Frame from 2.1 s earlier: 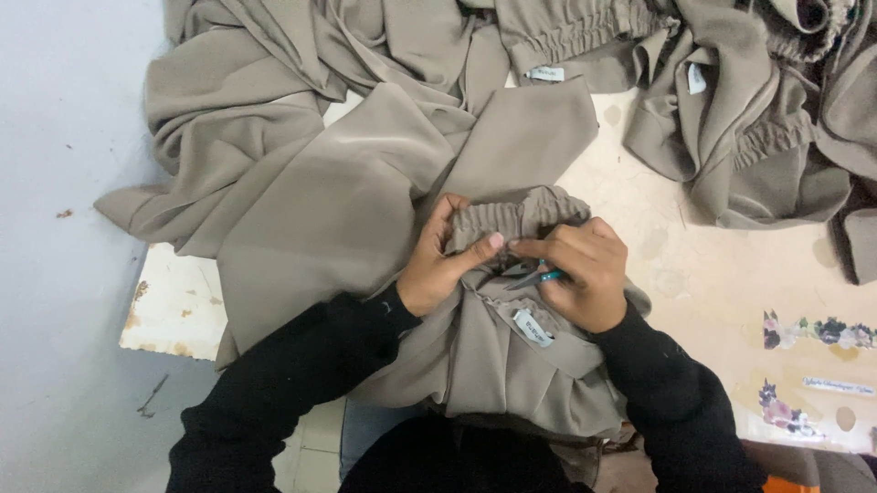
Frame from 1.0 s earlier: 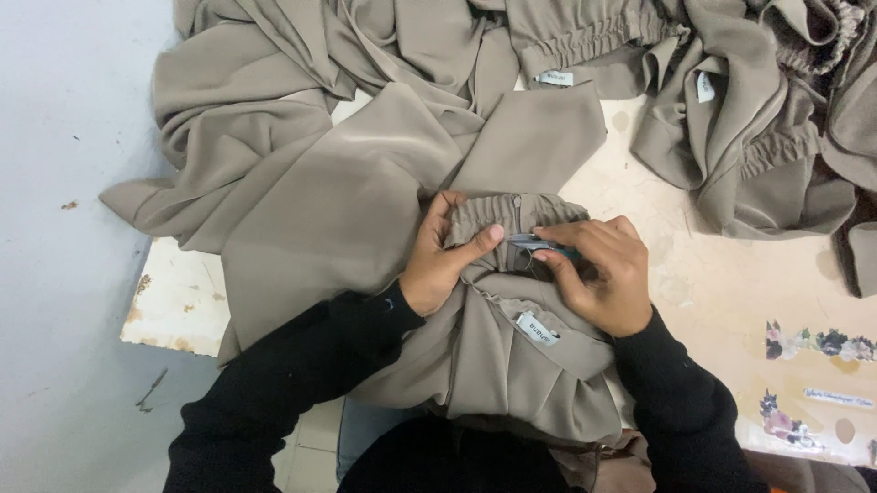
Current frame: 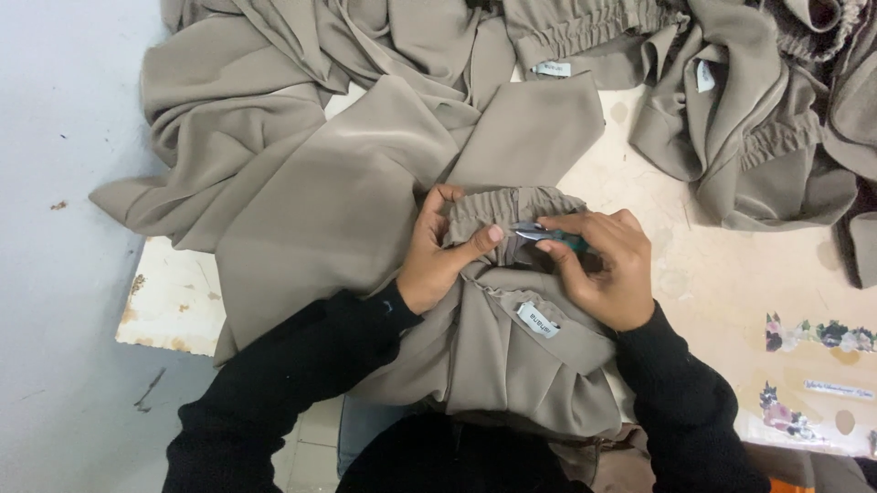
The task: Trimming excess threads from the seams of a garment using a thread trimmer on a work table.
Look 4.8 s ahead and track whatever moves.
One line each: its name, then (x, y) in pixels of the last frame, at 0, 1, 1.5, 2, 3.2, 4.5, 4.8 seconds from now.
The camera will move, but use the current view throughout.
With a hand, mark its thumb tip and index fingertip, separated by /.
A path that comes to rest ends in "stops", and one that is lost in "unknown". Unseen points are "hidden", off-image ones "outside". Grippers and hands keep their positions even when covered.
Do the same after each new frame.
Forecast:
teal-handled thread snips: (554, 237) (583, 249) (572, 255) (564, 268) (547, 300) (567, 281) (544, 285)
left hand: (497, 229)/(467, 202) (490, 266)/(480, 281) (507, 278)/(481, 302) (500, 278)/(479, 303) (508, 271)/(486, 286) (517, 272)/(484, 281) (512, 275)/(494, 289)
right hand: (539, 239)/(544, 231) (556, 263)/(567, 230) (545, 270)/(557, 240) (539, 272)/(553, 262) (544, 281)/(527, 270) (531, 278)/(540, 251) (531, 267)/(525, 262)

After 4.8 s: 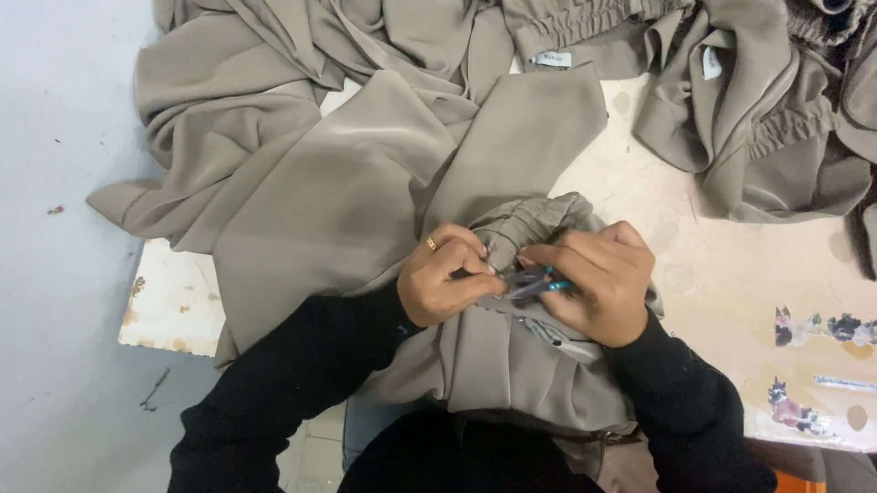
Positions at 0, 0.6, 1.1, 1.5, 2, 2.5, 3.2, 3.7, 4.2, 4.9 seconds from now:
teal-handled thread snips: (544, 283) (575, 251) (544, 263) (544, 260) (599, 298) (545, 255) (557, 248) (545, 239) (569, 241) (629, 260)
taupe elastic-waist trousers: (480, 322) (478, 322) (479, 321) (476, 321) (476, 316) (478, 313) (478, 313) (479, 313) (478, 312) (487, 298)
left hand: (511, 275)/(493, 289) (505, 269)/(484, 288) (502, 263)/(487, 287) (497, 256)/(483, 287) (467, 248)/(483, 262) (475, 228)/(483, 259) (483, 232)/(486, 266) (488, 233)/(486, 269) (481, 246)/(492, 254) (463, 193)/(445, 171)
right hand: (530, 265)/(524, 260) (556, 257)/(568, 239) (542, 266)/(550, 258) (543, 262)/(546, 255) (573, 298)/(556, 279) (521, 257)/(529, 234) (529, 248)/(541, 233) (533, 240)/(540, 228) (544, 239)/(555, 231) (564, 270)/(581, 261)

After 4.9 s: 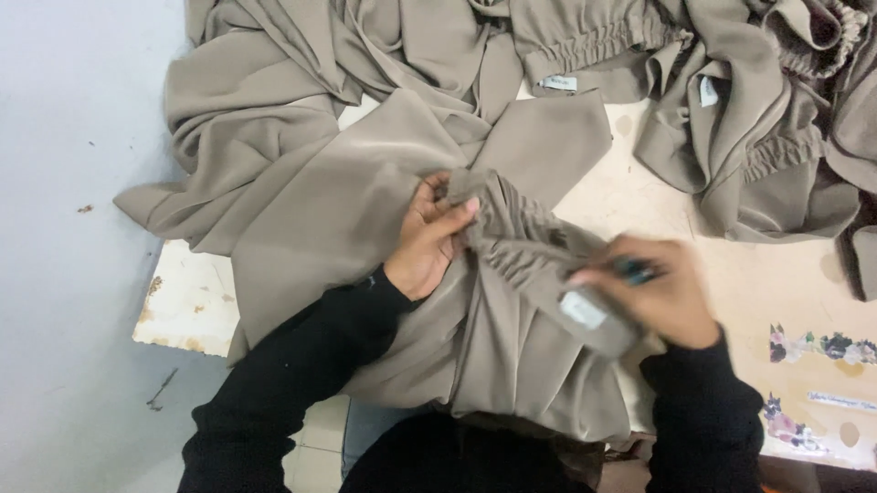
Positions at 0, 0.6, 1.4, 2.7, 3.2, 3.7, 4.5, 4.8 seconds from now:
teal-handled thread snips: (630, 270) (614, 246) (565, 251) hidden (642, 241) (568, 272) (816, 23) (740, 10)
taupe elastic-waist trousers: (493, 304) (489, 299) (488, 300) (483, 300) (481, 307) (467, 313) (512, 324) (526, 329)
left hand: (472, 203)/(456, 182) (462, 198)/(411, 140) (460, 198)/(422, 144) (471, 205)/(428, 155) (456, 218)/(439, 143) (451, 215)/(452, 127) (511, 324)/(457, 302) (597, 291)/(521, 265)
right hand: (568, 278)/(584, 270) (575, 223)/(572, 216) (544, 248)/(551, 235) (515, 275)/(526, 272) (592, 218)/(606, 224) (519, 266)/(531, 228) outside/(759, 12) outside/(693, 36)

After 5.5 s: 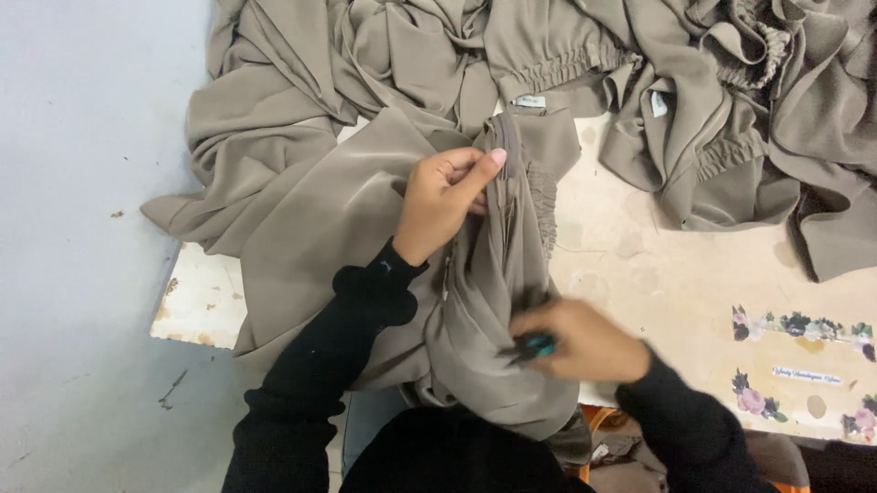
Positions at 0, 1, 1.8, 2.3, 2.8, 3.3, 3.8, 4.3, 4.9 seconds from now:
teal-handled thread snips: (534, 346) (625, 163) (592, 197) (593, 204) (597, 200) (595, 190) (560, 247) (573, 213) (555, 226)
taupe elastic-waist trousers: (482, 288) (503, 283) (500, 292) (497, 285) (501, 286) (509, 310) (505, 297) (501, 293) (499, 293)
left hand: (497, 157)/(497, 179) (526, 240)/(530, 224) (528, 240)/(544, 221) (504, 225)/(530, 213) (508, 238)/(531, 219) (535, 287)/(537, 239) (530, 268)/(532, 235) (510, 255)/(517, 215) (514, 253)/(514, 210)
right hand: (528, 361)/(506, 346) (578, 157)/(584, 165) (545, 190)/(547, 189) (568, 204)/(581, 188) (562, 209)/(584, 161) (550, 184)/(565, 178) (531, 244)/(528, 233) (547, 218)/(553, 193) (543, 227)/(542, 218)

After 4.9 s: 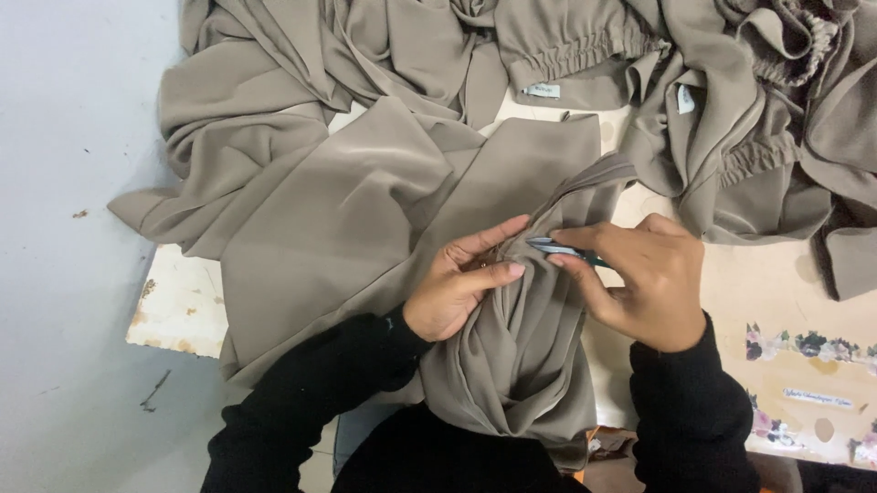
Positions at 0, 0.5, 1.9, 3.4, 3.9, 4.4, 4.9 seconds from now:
teal-handled thread snips: (570, 251) (576, 266) hidden (569, 249) (552, 299) (578, 270) (561, 271)
left hand: (520, 271)/(522, 220) (516, 270)/(525, 219) (513, 264)/(523, 216) (487, 288)/(490, 300) (488, 291)/(494, 260) (508, 234)/(486, 207) (504, 243)/(496, 224)
right hand: (556, 251)/(555, 241) (556, 273)/(565, 255) (563, 267)/(546, 272) (569, 224)/(551, 217) (581, 268)/(558, 268) (539, 247)/(547, 237) (527, 251)/(525, 250)

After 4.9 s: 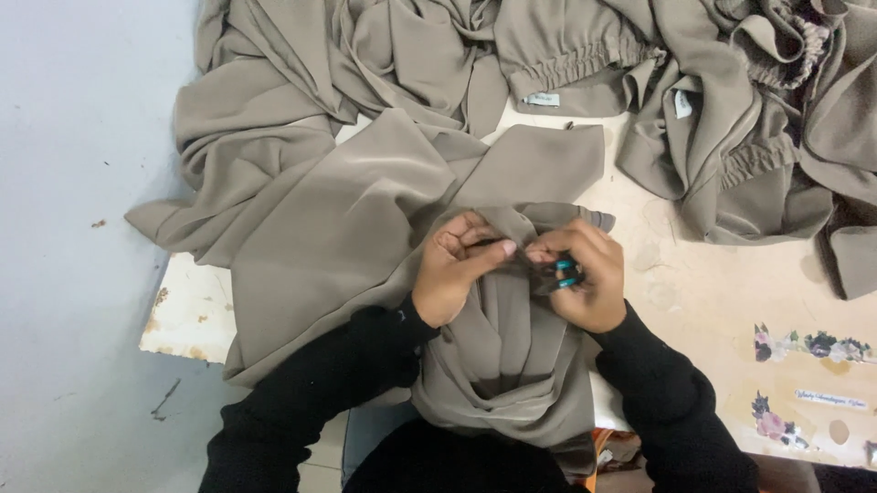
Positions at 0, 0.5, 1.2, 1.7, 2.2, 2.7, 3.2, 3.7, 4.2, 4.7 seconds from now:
teal-handled thread snips: (565, 273) (568, 251) (564, 247) (555, 250) (548, 282) (588, 246) (552, 241) (553, 247) (571, 255) (569, 273)
taupe elastic-waist trousers: (493, 307) (490, 304) (492, 309) (491, 316) (493, 319) (493, 320) (494, 322) (495, 325) (494, 331) (490, 336)
left hand: (508, 247)/(499, 229) (508, 242)/(502, 218) (512, 252)/(506, 230) (517, 263)/(513, 244) (525, 269)/(515, 238) (518, 263)/(501, 232) (521, 270)/(506, 236) (524, 274)/(524, 257) (523, 273)/(526, 263) (527, 290)/(520, 253)
right hand: (530, 254)/(529, 253) (546, 259)/(552, 236) (545, 251)/(548, 232) (540, 253)/(544, 240) (536, 266)/(530, 246) (551, 260)/(576, 214) (545, 242)/(546, 233) (541, 251)/(544, 233) (537, 258)/(549, 224) (559, 271)/(535, 250)

